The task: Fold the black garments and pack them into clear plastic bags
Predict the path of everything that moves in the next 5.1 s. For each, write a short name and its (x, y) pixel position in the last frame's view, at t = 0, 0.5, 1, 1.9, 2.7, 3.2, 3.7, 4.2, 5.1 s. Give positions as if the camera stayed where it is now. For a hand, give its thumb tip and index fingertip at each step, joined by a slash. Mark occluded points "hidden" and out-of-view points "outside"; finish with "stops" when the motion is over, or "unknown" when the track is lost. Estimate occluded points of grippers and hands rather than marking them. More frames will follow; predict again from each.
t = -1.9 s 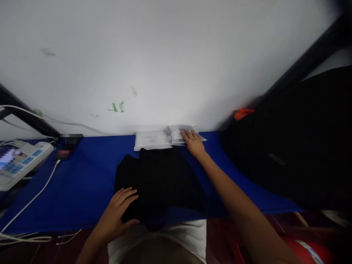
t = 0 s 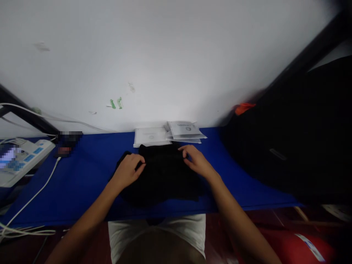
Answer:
black sock pair: (159, 163) (153, 173) (153, 176) (142, 171) (152, 178) (162, 178) (164, 179) (169, 194) (161, 180)
clear plastic bag with logo: (152, 136) (152, 136) (152, 136) (152, 136) (152, 136) (152, 136) (152, 136) (153, 136) (157, 154)
left hand: (144, 165)/(145, 164) (125, 159)/(125, 156) (121, 180)/(124, 178) (108, 162)/(95, 154) (136, 176)/(127, 173) (154, 180)/(154, 168) (160, 182)/(165, 176) (145, 143)/(146, 143) (147, 178)/(164, 163)
right hand: (186, 159)/(184, 159) (188, 170)/(185, 166) (188, 169)/(185, 165) (191, 168)/(190, 162) (190, 168)/(188, 163) (190, 168)/(188, 164) (173, 185)/(168, 165) (181, 208)/(162, 185) (172, 184)/(161, 175)

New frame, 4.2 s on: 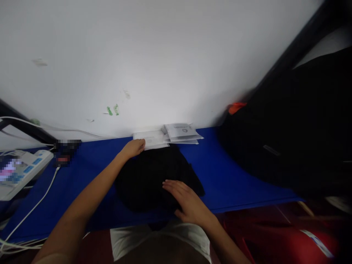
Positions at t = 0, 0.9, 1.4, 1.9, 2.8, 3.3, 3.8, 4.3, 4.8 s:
black sock pair: (169, 197) (160, 183) hidden hidden hidden hidden hidden hidden hidden
clear plastic bag with logo: (151, 139) (155, 157) (156, 167) (157, 168) (153, 173) (149, 179) (180, 132) stops
left hand: (143, 147)/(144, 147) (146, 182)/(162, 166) (153, 197)/(173, 175) (152, 192)/(164, 181) (134, 185)/(136, 188) (134, 188)/(136, 187) (139, 210)/(139, 184) (134, 209)/(135, 200) (126, 200)/(127, 201)
right hand: (181, 210)/(162, 188) (172, 186)/(160, 178) (161, 183)/(151, 176) unknown

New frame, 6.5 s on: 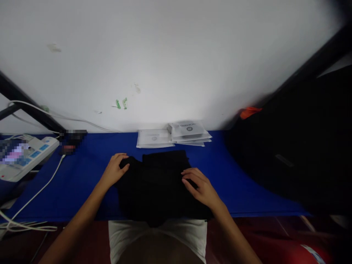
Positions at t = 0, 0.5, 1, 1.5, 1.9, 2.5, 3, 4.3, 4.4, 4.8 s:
black sock pair: (153, 177) (154, 180) (153, 180) (150, 177) (154, 179) (155, 176) (167, 181) (172, 193) (165, 188) (163, 186)
clear plastic bag with logo: (155, 138) (155, 138) (155, 138) (155, 138) (155, 138) (155, 138) (155, 138) (152, 149) (158, 155) (159, 162)
left hand: (127, 163)/(128, 158) (125, 183)/(124, 183) (120, 183)/(118, 183) (124, 165)/(119, 155) (129, 173)/(126, 167) (141, 170)/(139, 167) (159, 184)/(162, 179) (143, 162)/(151, 152) (145, 170)/(156, 158) (147, 183)/(165, 174)
right hand: (185, 180)/(183, 181) (185, 178)/(183, 178) (189, 177)/(186, 176) (192, 174)/(189, 175) (191, 174)/(189, 175) (191, 174)/(189, 175) (187, 179)/(185, 173) (183, 202)/(167, 184) (177, 197)/(164, 183) (174, 190)/(161, 172)

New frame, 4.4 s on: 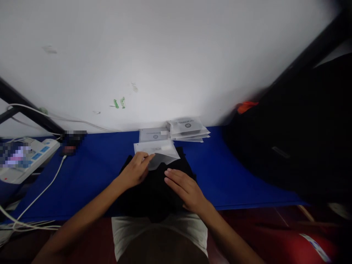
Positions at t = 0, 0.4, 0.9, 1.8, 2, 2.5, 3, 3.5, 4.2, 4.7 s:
clear plastic bag with logo: (157, 153) (158, 159) (158, 160) (162, 165) (162, 167) (167, 164) (157, 171) (185, 123) (191, 121) (191, 121)
left hand: (145, 167)/(156, 155) (148, 180)/(165, 170) (152, 183)/(169, 172) (156, 190)/(169, 175) (150, 185)/(160, 180) (149, 183)/(154, 186) (144, 183)/(147, 185) (137, 204)/(139, 197) (136, 204)/(140, 203) (131, 197)/(133, 197)
right hand: (177, 192)/(164, 178) (175, 186)/(161, 168) (167, 176)/(160, 165) (163, 175)/(155, 165) (164, 180)/(158, 172) (155, 183)/(151, 183) (172, 173)/(166, 164) (194, 131)/(185, 120) (180, 165)/(174, 151) (193, 209)/(177, 191)

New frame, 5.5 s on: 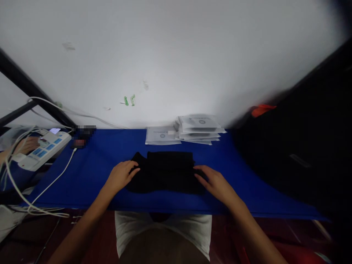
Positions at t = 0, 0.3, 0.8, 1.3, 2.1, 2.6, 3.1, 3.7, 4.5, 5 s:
black sock pair: (164, 180) (166, 167) (166, 163) (155, 168) (155, 170) (141, 164) (153, 166) (157, 167) (176, 189) (179, 202)
left hand: (139, 169)/(138, 167) (149, 158)/(147, 152) (145, 159)/(147, 158) (134, 154)/(133, 149) (130, 169)/(125, 162) (120, 156)/(112, 148) (140, 162)/(137, 150) (148, 167)/(150, 161) (157, 146)/(159, 143) (152, 147)/(157, 148)
right hand: (197, 174)/(192, 169) (191, 160)/(187, 151) (192, 158)/(186, 157) (188, 174)/(184, 173) (189, 175)/(185, 173) (192, 174)/(190, 170) (193, 174)/(190, 171) (194, 173)/(191, 172) (175, 209)/(167, 188) (196, 220)/(180, 198)

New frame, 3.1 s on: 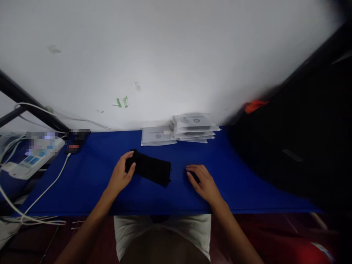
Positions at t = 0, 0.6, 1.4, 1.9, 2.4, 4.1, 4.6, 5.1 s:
black sock pair: (149, 168) (153, 169) (173, 190) (176, 203) (167, 186) hidden hidden hidden
clear plastic bag with logo: (158, 136) (158, 136) (159, 136) (154, 139) (166, 162) (160, 160) (162, 162) (161, 165)
left hand: (135, 164)/(132, 152) (143, 169)/(145, 163) (153, 147)/(154, 144) (147, 149)/(153, 149) (156, 181)/(169, 165) (153, 183)/(173, 165) (159, 186)/(174, 174) (145, 183)/(152, 185)
right hand: (189, 174)/(186, 171) (190, 173)/(187, 172) (172, 210)/(163, 189) (193, 220)/(176, 199) (187, 196)/(168, 181) (163, 171)/(159, 163) (159, 175)/(157, 169) (159, 179)/(157, 169)

